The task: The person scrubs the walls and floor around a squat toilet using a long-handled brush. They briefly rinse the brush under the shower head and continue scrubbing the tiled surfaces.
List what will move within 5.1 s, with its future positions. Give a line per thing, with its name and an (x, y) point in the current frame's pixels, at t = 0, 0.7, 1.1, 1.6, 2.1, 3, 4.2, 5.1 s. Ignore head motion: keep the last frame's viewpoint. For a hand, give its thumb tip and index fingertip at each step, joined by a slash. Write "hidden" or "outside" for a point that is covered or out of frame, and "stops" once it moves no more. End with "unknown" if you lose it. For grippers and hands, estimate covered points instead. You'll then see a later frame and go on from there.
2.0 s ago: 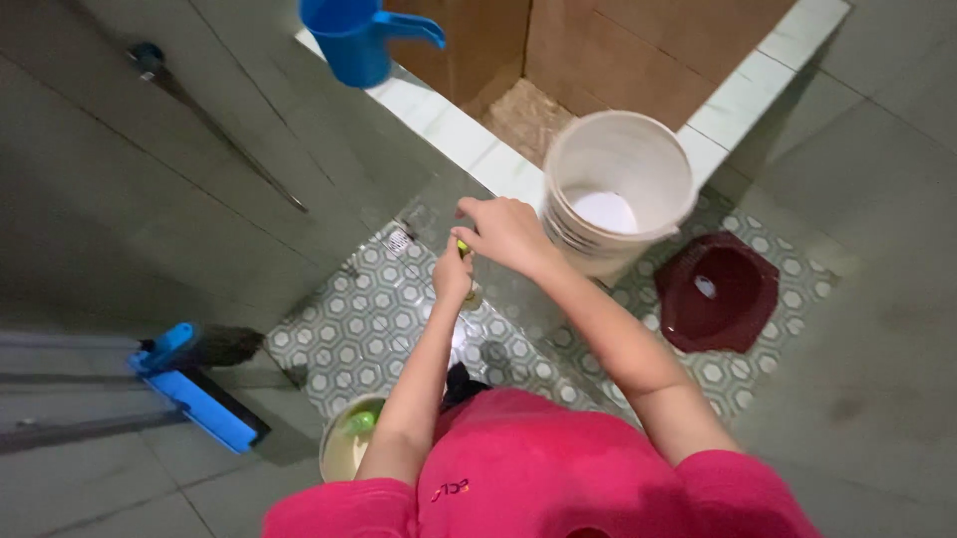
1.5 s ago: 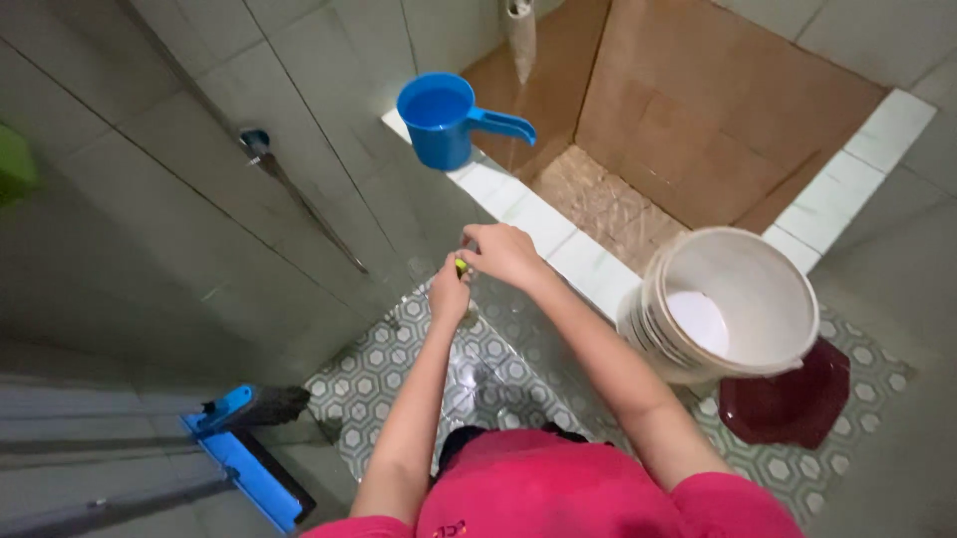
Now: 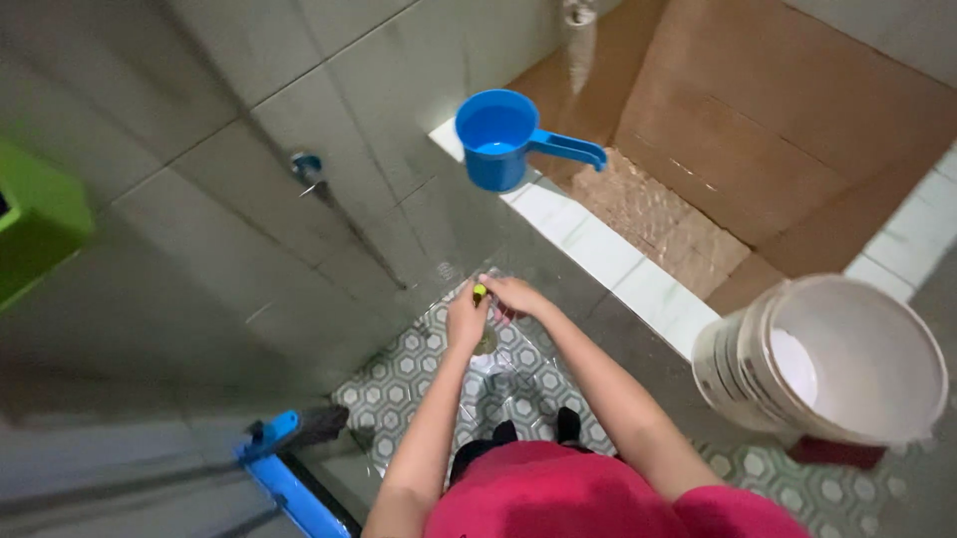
toilet brush with lime-green handle: (483, 315) (466, 331) (464, 344) (474, 348) (474, 346) (487, 338) (498, 332) (499, 323)
chrome shower valve handle: (309, 178) (309, 178) (309, 178) (379, 187) (379, 199) (368, 203) (354, 198) (354, 198)
left hand: (488, 296)/(477, 281) (472, 301)/(457, 298) (455, 319)/(435, 317) (450, 326)/(445, 335) (445, 327)/(442, 337) (482, 320)/(471, 320) (513, 329)/(505, 319) (497, 306)/(507, 304)
right hand: (484, 275)/(486, 297) (480, 283)/(481, 300) (448, 258)/(453, 265) (387, 185)/(399, 198) (393, 205)/(400, 201) (383, 212)/(390, 202) (500, 336)/(515, 342) (500, 321)/(512, 322)

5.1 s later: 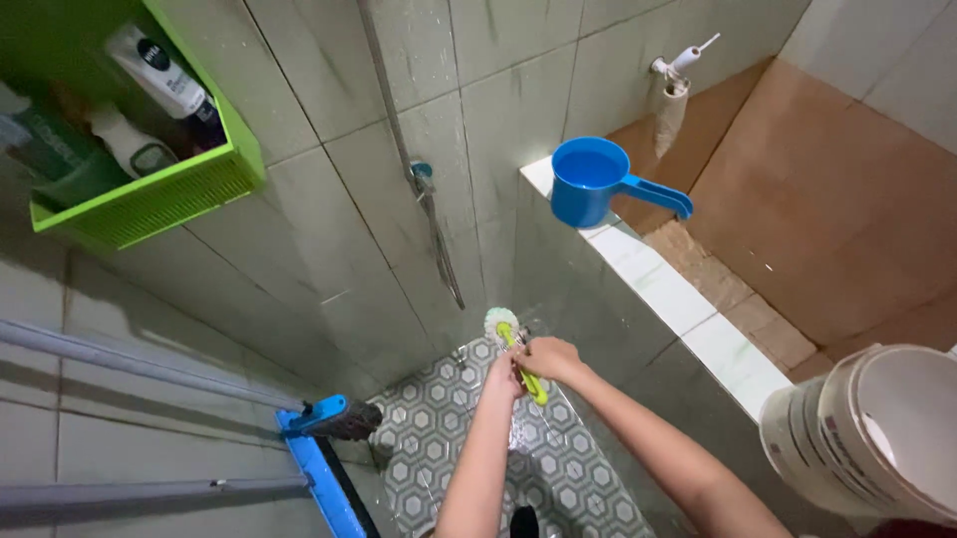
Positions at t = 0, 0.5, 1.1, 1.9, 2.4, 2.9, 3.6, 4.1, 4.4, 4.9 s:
toilet brush with lime-green handle: (517, 356) (520, 360) (543, 364) (536, 374) (518, 376) (496, 370) (587, 495) outside outside outside
chrome shower valve handle: (422, 185) (422, 185) (442, 180) (412, 219) (412, 219) (412, 219) hidden hidden hidden hidden
left hand: (521, 339)/(531, 339) (521, 343)/(524, 349) (538, 346)/(541, 347) (536, 373)/(541, 364) (531, 376)/(530, 380) (517, 378)/(520, 376) (604, 501)/(598, 514) outside outside outside
right hand: (520, 354)/(531, 359) (485, 257)/(481, 262) (453, 189)/(453, 201) (458, 230)/(452, 239) (522, 336)/(523, 332) (525, 399)/(527, 400) outside/(608, 535) outside outside outside

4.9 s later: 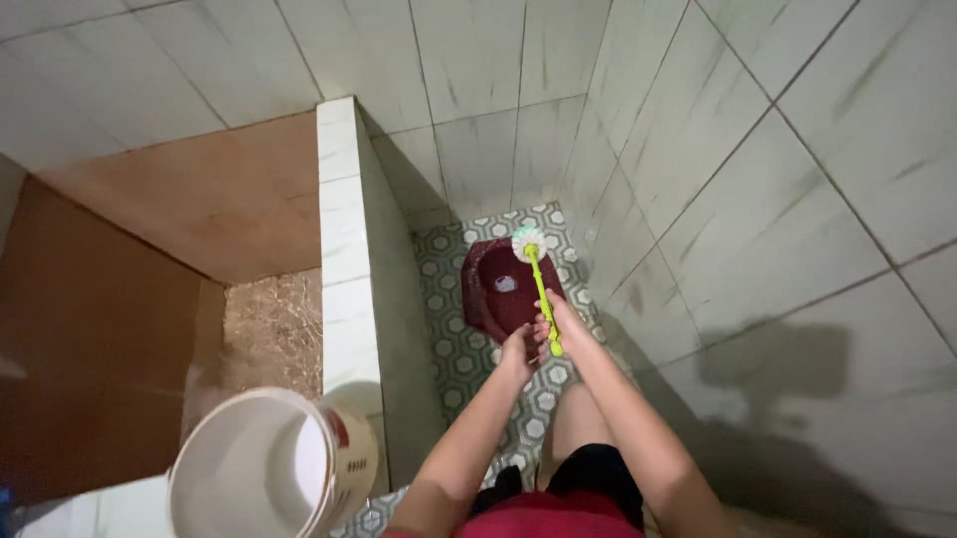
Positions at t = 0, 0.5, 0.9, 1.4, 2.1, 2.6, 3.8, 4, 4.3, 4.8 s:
toilet brush with lime-green handle: (541, 293) (559, 202) (534, 128) (534, 117) (527, 135) (500, 144) (467, 181) (453, 142) (453, 169) (459, 170)
left hand: (528, 324)/(543, 326) (531, 255)/(544, 256) (527, 183)/(543, 187) (532, 133)/(530, 135) (530, 133)/(543, 141) (503, 144)/(514, 148) (449, 179)/(448, 181) (445, 175)/(444, 176) (448, 181)/(455, 182) (451, 198)/(454, 201)
right hand: (549, 291)/(538, 305) (561, 206)/(555, 220) (548, 152)/(551, 167) (547, 141)/(548, 149) (534, 167)/(535, 147) (511, 166)/(513, 152) (488, 196)/(487, 195) (464, 156)/(466, 162) (462, 179)/(462, 185) (468, 180)/(474, 184)

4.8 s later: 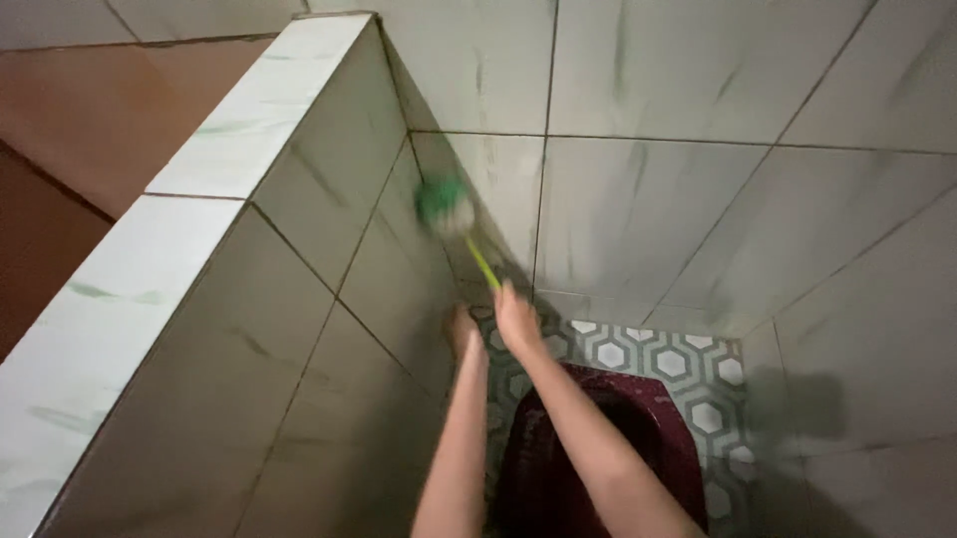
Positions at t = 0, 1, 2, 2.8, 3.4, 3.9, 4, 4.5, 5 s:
toilet brush with lime-green handle: (484, 267) (549, 235) (618, 325) (656, 253) (675, 284) (586, 323) (590, 298) (614, 354) (698, 259)
left hand: (459, 305)/(465, 307) (494, 306)/(494, 315) (532, 320)/(533, 319) (532, 322)/(533, 326) (548, 333)/(551, 334) (550, 337)/(544, 331) (560, 340)/(558, 334) (554, 376)/(529, 392) (600, 299)/(591, 316)
right hand: (495, 290)/(504, 297) (572, 259)/(585, 260) (619, 333)/(639, 325) (676, 278)/(688, 285) (690, 309)/(704, 322) (599, 353)/(604, 363) (596, 322)/(599, 325) (603, 349)/(576, 356) (659, 277)/(630, 288)

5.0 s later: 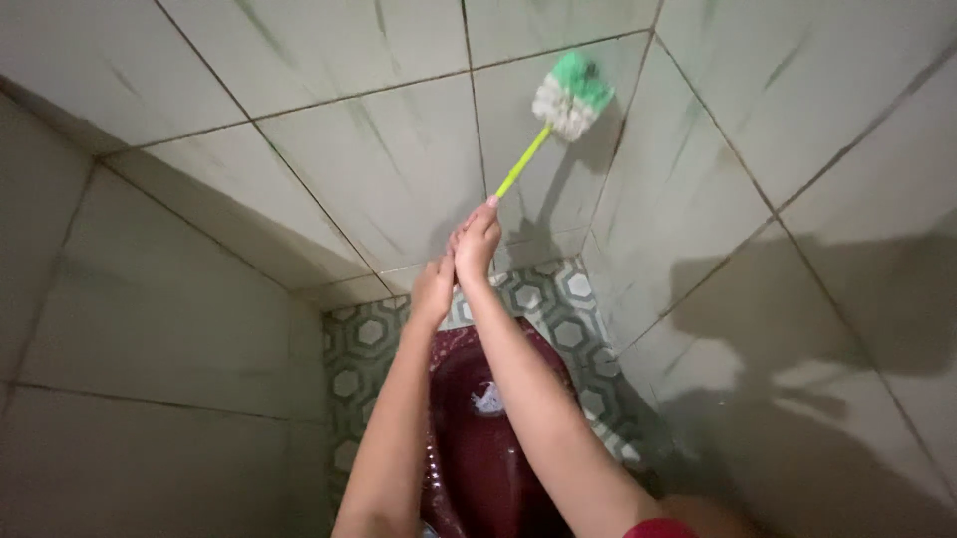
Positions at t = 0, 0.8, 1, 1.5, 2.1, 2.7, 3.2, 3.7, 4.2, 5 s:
toilet brush with lime-green handle: (516, 172) (511, 253) (480, 197) (537, 245) (399, 210) (415, 261) (391, 312) (335, 232) (377, 255) (306, 203)
left hand: (449, 258)/(456, 274) (451, 289)/(443, 312) (426, 274)/(444, 288) (478, 295)/(477, 322) (381, 300)/(408, 318) (378, 343)/(392, 373) (384, 378)/(413, 398) (363, 323)/(400, 335) (385, 338)/(416, 352) (396, 292)/(397, 280)
right hand: (491, 207)/(472, 231) (498, 256)/(468, 271) (470, 230)/(452, 256) (519, 262)/(502, 287) (397, 249)/(391, 274) (406, 291)/(392, 321) (387, 324)/(391, 355) (339, 274)/(349, 308) (371, 290)/(378, 313) (319, 239)/(338, 251)

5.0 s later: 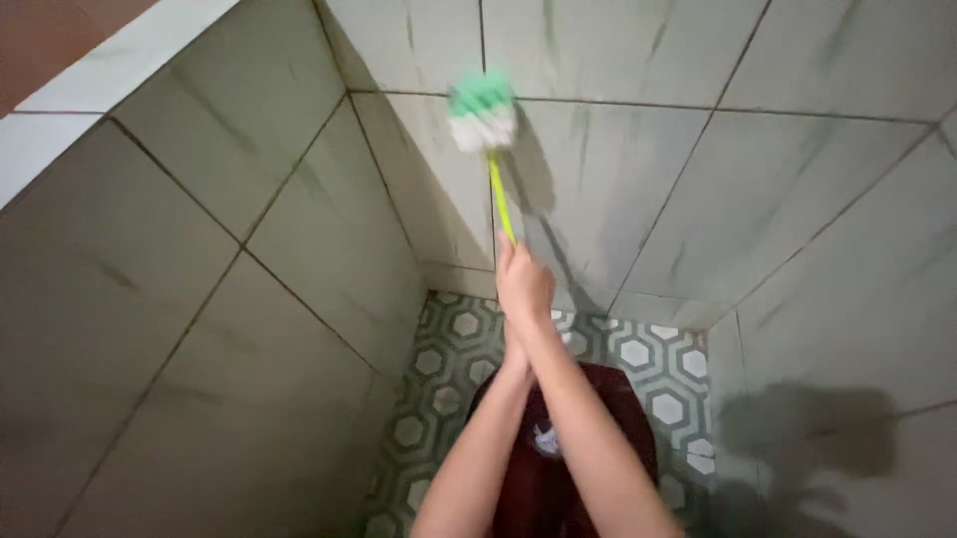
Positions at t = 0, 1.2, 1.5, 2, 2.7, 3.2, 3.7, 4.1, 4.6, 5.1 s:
toilet brush with lime-green handle: (502, 209) (447, 322) (447, 336) (444, 304) (542, 248) (541, 342) (543, 329) (577, 303) (591, 363) (632, 326)
left hand: (528, 322)/(532, 311) (472, 380)/(489, 381) (462, 389)/(483, 387) (476, 373)/(489, 369) (554, 340)/(565, 339) (588, 405)/(597, 407) (592, 401)/(601, 408) (607, 387)/(613, 392) (544, 412)/(547, 445) (559, 373)/(555, 388)
right hand: (504, 243)/(508, 260) (455, 339)/(459, 359) (455, 339)/(457, 361) (445, 325)/(455, 351) (536, 280)/(541, 301) (546, 360)/(553, 377) (549, 354)/(556, 375) (578, 331)/(582, 349) (581, 371)/(562, 392) (614, 342)/(589, 352)

